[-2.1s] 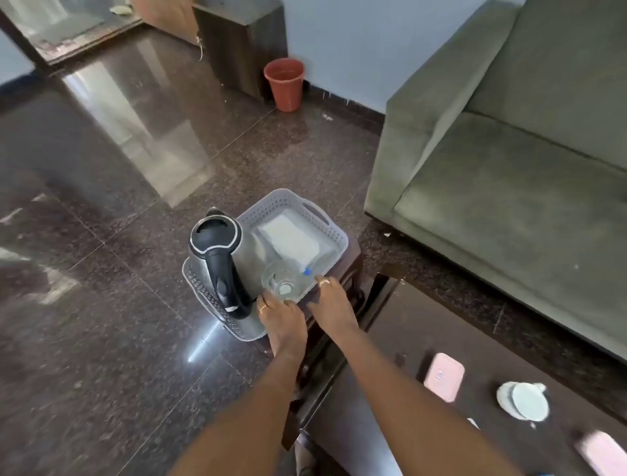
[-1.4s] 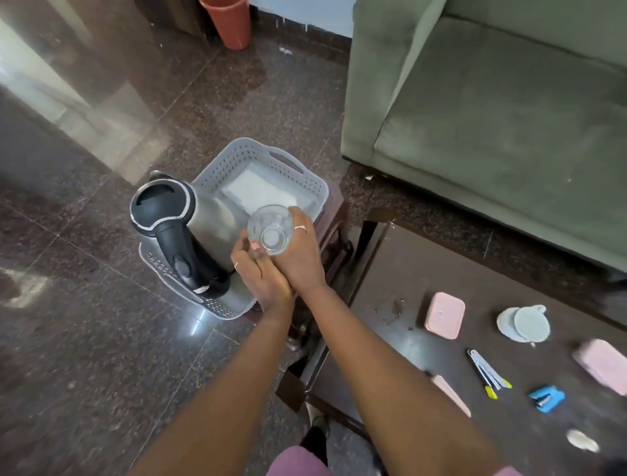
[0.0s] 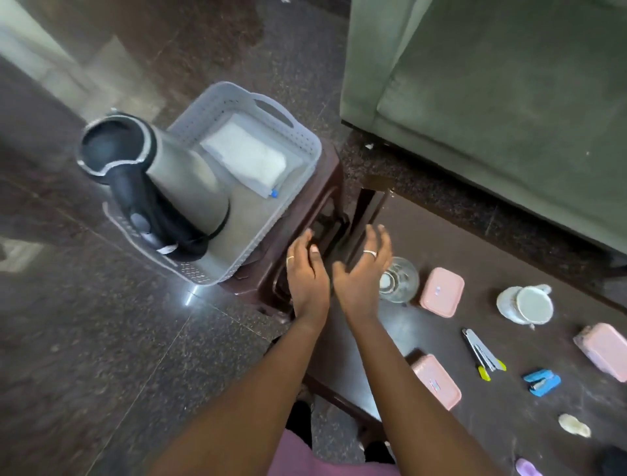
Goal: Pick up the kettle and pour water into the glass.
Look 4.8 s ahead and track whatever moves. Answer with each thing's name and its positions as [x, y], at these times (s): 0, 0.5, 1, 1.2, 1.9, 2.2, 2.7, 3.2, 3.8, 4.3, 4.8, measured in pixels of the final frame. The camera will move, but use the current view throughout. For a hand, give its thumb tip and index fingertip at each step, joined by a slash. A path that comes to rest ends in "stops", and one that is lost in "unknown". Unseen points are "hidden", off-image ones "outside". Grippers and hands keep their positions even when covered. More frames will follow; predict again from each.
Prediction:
steel kettle with black handle: [157, 186] [151, 177] [136, 144] [178, 104] [505, 303] [484, 312] [466, 323] [469, 327] [473, 329] stops
right hand: [338, 263]/[367, 228] [103, 227]/[138, 228] [138, 179]/[156, 183] [184, 123]/[218, 137] [565, 318]/[572, 314] [500, 317]/[525, 315] [465, 311]/[490, 310] [466, 317]/[495, 318] [471, 317]/[498, 318] [470, 319]/[498, 318] [465, 317]/[494, 316]

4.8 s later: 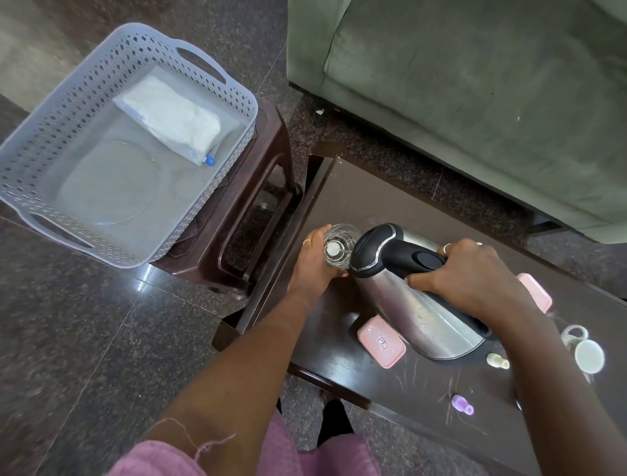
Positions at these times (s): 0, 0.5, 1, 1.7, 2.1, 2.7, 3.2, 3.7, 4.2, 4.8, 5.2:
right hand: [406, 279]/[432, 276] [405, 278]/[429, 274] [407, 278]/[430, 270] [409, 276]/[432, 269] [410, 276]/[434, 271] [411, 278]/[435, 271] [410, 274]/[434, 265] [410, 276]/[434, 267] [408, 275]/[434, 268] [407, 276]/[432, 266] [404, 273]/[431, 261]

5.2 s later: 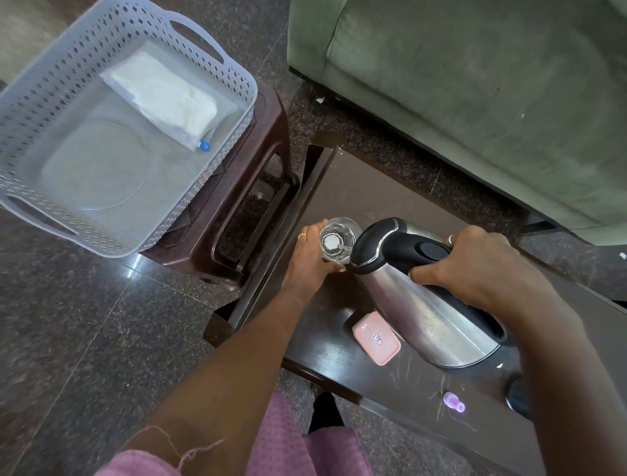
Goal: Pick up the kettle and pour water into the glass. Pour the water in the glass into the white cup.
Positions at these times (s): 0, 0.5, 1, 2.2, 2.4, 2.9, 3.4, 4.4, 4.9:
steel kettle with black handle: [426, 292] [428, 293] [431, 293] [431, 296] [429, 298] [429, 299] [433, 295] [182, 75] [97, 109]
left hand: [345, 270]/[324, 224] [346, 270]/[324, 223] [345, 270]/[323, 224] [346, 269]/[323, 224] [346, 269]/[323, 225] [346, 269]/[322, 224] [309, 253]/[308, 219] [102, 246]/[87, 230] [116, 244]/[75, 230]
right hand: [407, 272]/[435, 260] [407, 271]/[434, 256] [410, 272]/[436, 264] [409, 275]/[441, 268] [407, 275]/[438, 265] [411, 277]/[446, 270] [463, 303]/[497, 319] [97, 107]/[147, 139] [32, 147]/[70, 157]

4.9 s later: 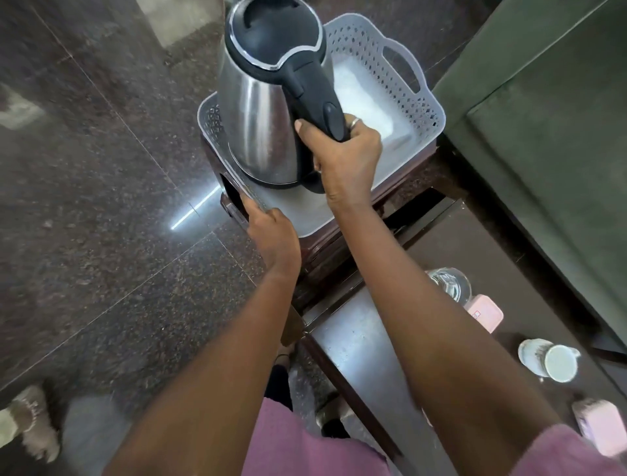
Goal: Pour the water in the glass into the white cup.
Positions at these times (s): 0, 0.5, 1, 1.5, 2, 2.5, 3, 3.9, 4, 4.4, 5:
clear drinking glass: [450, 286] [450, 286] [436, 285] [463, 329] outside outside [591, 373] [582, 366] [585, 367] [594, 375] [594, 375]
steel kettle with black handle: [277, 93] [268, 99] [227, 115] stops
left hand: [266, 213]/[239, 188] [267, 212]/[240, 189] [343, 261]/[311, 253] [415, 294]/[392, 271] [556, 373]/[561, 336] [556, 375]/[560, 336] [539, 375]/[540, 339] [541, 378]/[540, 335] [541, 379]/[539, 333] [531, 355]/[525, 313] [419, 170]/[422, 130]
right hand: [295, 121]/[319, 140] [297, 135]/[312, 143] [409, 302]/[447, 263] [444, 342]/[480, 301] [617, 463]/outside [619, 411]/outside [580, 385]/[617, 357] [570, 379]/[612, 352] [573, 376]/[620, 355] [568, 363]/[595, 352] [462, 170]/[466, 149]

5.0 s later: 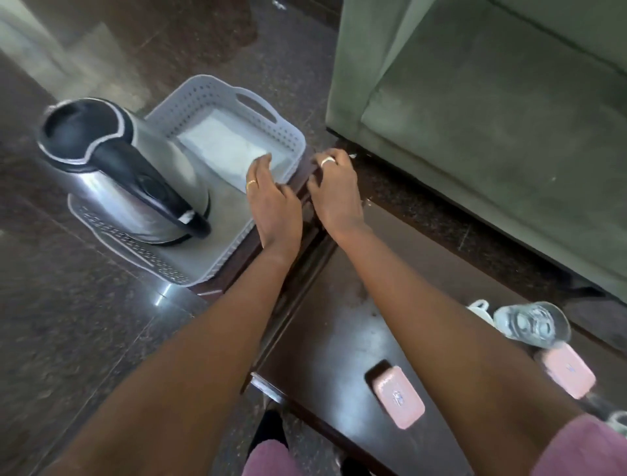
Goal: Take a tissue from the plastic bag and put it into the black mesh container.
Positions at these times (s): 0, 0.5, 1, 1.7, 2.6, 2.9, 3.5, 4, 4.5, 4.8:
plastic bag with blue zipper: [225, 144] [221, 145] [243, 101] [393, 269] [448, 290] [452, 302] [447, 309] [446, 310] [467, 313] [487, 302]
white folded tissue: [225, 143] [225, 143] [237, 104] [389, 271] hidden hidden hidden hidden hidden [481, 330]
left hand: [274, 189]/[264, 154] [237, 176]/[216, 173] [246, 145]/[242, 145] [400, 263]/[395, 253] [494, 325]/[502, 295] [499, 318]/[508, 309] [507, 316]/[515, 306] [516, 323]/[511, 317] [436, 259]/[436, 256] [483, 232]/[463, 257]
right hand: [316, 176]/[315, 158] [269, 153]/[265, 149] [277, 122]/[274, 113] [444, 296]/[453, 284] [500, 332]/[508, 329] [505, 331]/[528, 321] [503, 328]/[524, 325] [505, 328]/[523, 327] [542, 316]/[559, 316] [557, 290]/[573, 284]

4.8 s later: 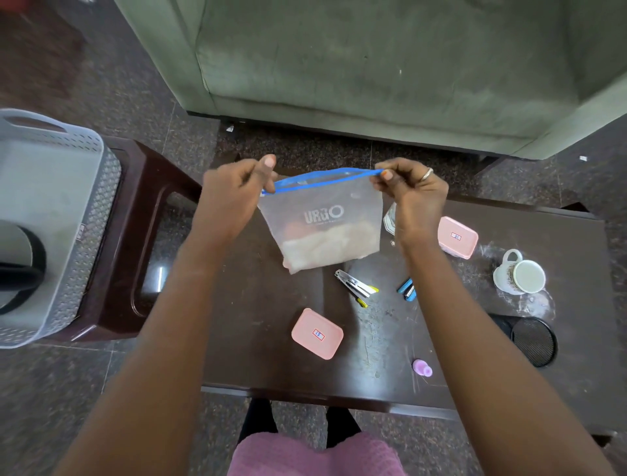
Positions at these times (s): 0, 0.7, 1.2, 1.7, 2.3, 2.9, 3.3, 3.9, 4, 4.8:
plastic bag with blue zipper: [323, 218] [345, 198] [348, 224] [330, 236] [333, 225] [343, 229] [340, 229] [335, 231] [340, 232] [451, 234]
white folded tissue: [328, 245] [330, 225] [331, 213] [322, 214] [338, 217] [333, 230] [332, 233] [373, 212] [384, 220] [524, 252]
left hand: [271, 156]/[273, 187] [315, 189]/[322, 182] [317, 201]/[327, 187] [308, 204]/[317, 192] [311, 193]/[318, 184] [323, 200]/[332, 191] [321, 202]/[328, 190] [324, 202]/[329, 205] [327, 206]/[332, 208] [426, 200]/[416, 214]
right hand: [379, 178]/[379, 167] [385, 214]/[382, 183] [342, 232]/[336, 237] [319, 232]/[317, 232] [349, 229]/[338, 221] [336, 239]/[348, 240] [344, 218]/[335, 213] [398, 207]/[381, 226] [415, 211]/[393, 226] [516, 265]/[536, 255]

